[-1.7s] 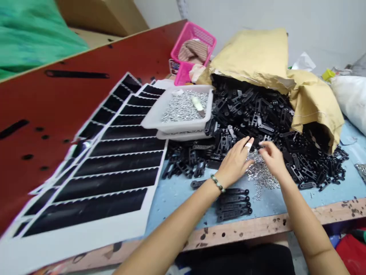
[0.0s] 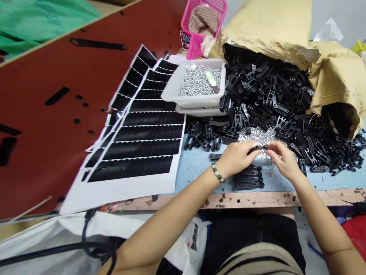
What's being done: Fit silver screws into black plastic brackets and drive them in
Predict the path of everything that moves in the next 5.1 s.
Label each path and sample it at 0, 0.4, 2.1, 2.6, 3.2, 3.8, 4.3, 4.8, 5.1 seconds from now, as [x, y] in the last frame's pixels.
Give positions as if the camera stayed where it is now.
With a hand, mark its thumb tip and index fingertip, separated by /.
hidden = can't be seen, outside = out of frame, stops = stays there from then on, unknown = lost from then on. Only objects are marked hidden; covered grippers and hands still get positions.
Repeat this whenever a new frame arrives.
black plastic bracket: [257, 149] [253, 150] hidden hidden [252, 160] stops
left hand: [260, 150]/[254, 152] [255, 152]/[254, 154] [278, 139]/[279, 142] [280, 140]/[280, 143] [247, 157]/[250, 160] [254, 165]/[253, 169] [250, 167]/[253, 169] [277, 148]/[278, 147] [271, 142]/[272, 141]
right hand: [267, 153]/[264, 150] [261, 161]/[264, 159] unknown

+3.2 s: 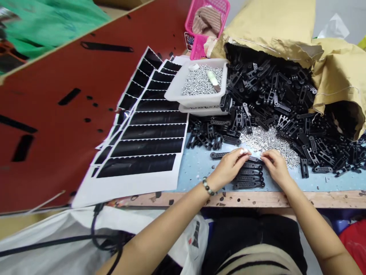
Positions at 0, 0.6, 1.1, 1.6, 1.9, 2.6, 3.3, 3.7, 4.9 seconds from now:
left hand: [248, 157]/[251, 159] [254, 164]/[254, 169] [251, 166]/[254, 169] [279, 147]/[280, 147] [272, 141]/[274, 141] [251, 172]/[253, 174] [272, 148]/[274, 147] [277, 142]/[278, 143] [255, 192]/[257, 169]
right hand: [263, 157]/[261, 158] [258, 160]/[257, 163] [269, 155]/[266, 154] [289, 148]/[287, 151] [281, 160]/[276, 159] [280, 175]/[272, 172] [258, 182]/[253, 182] [255, 181]/[251, 181] [344, 182]/[360, 163]

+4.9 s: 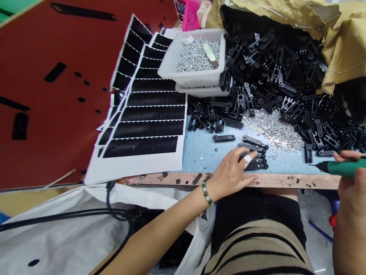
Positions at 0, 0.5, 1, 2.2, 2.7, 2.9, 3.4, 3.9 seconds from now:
green electric screwdriver: [350, 167] [318, 138] [310, 140] [310, 139] [305, 134] [311, 146] [308, 145] [316, 152]
left hand: [256, 173]/[258, 151] [257, 166]/[255, 140] stops
right hand: [350, 163]/outside [278, 133]/[283, 129] [265, 139]/[265, 134] [253, 142]/[255, 139] [247, 145]/[251, 141] [251, 151]/[253, 147] [251, 153]/[252, 148] [253, 160]/[252, 154]

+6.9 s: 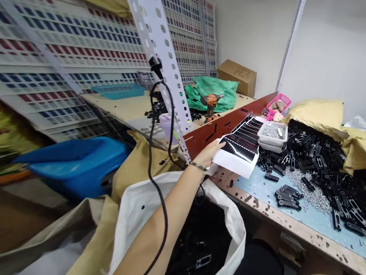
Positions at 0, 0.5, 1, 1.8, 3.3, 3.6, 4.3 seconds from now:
sheet of black adhesive pads: [240, 147] [260, 196] outside [282, 270] [286, 266] [280, 265] [280, 265]
strip of black adhesive pads: hidden hidden hidden hidden outside [324, 216] [277, 205]
left hand: [232, 144]/[228, 143] [248, 194]/[258, 181] [253, 237]/[258, 233] [308, 252]/[310, 248] [354, 265]/outside unknown

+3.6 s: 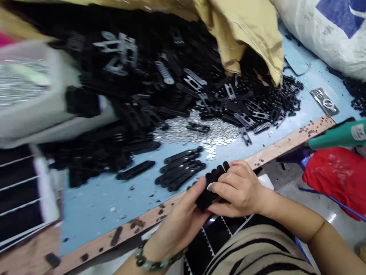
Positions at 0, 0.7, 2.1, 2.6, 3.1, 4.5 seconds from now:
strip of black adhesive pads: [212, 186] [146, 233] [167, 225] [118, 244] [155, 229] [146, 227]
right hand: [206, 213]/[206, 196] [180, 181]/[191, 183] [178, 182]/[193, 181] [154, 205]/[151, 206] [173, 181]/[178, 182] [160, 180]/[166, 179]

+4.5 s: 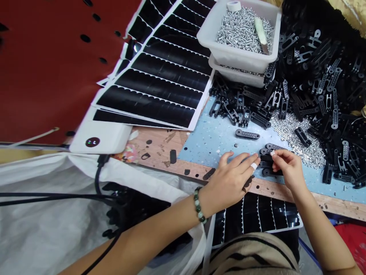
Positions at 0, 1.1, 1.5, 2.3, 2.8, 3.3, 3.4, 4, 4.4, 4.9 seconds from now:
strip of black adhesive pads: [248, 182] [252, 178] [253, 176] [255, 172] hidden hidden hidden hidden hidden hidden
left hand: [252, 176]/[262, 163] [250, 176]/[263, 162] [253, 170]/[272, 157] [254, 170]/[267, 157] [257, 169]/[273, 155] [264, 160]/[273, 149] [264, 161]/[273, 150] [267, 161]/[276, 149] [272, 174]/[278, 143] [270, 172]/[278, 150]
right hand: [272, 155]/[271, 156] [273, 156]/[273, 157] [263, 173]/[257, 171] [277, 151]/[275, 153] [269, 165]/[265, 159] [286, 146]/[283, 149] [285, 146]/[283, 149] [285, 146]/[282, 149] [283, 149]/[284, 142] [271, 173]/[273, 152]

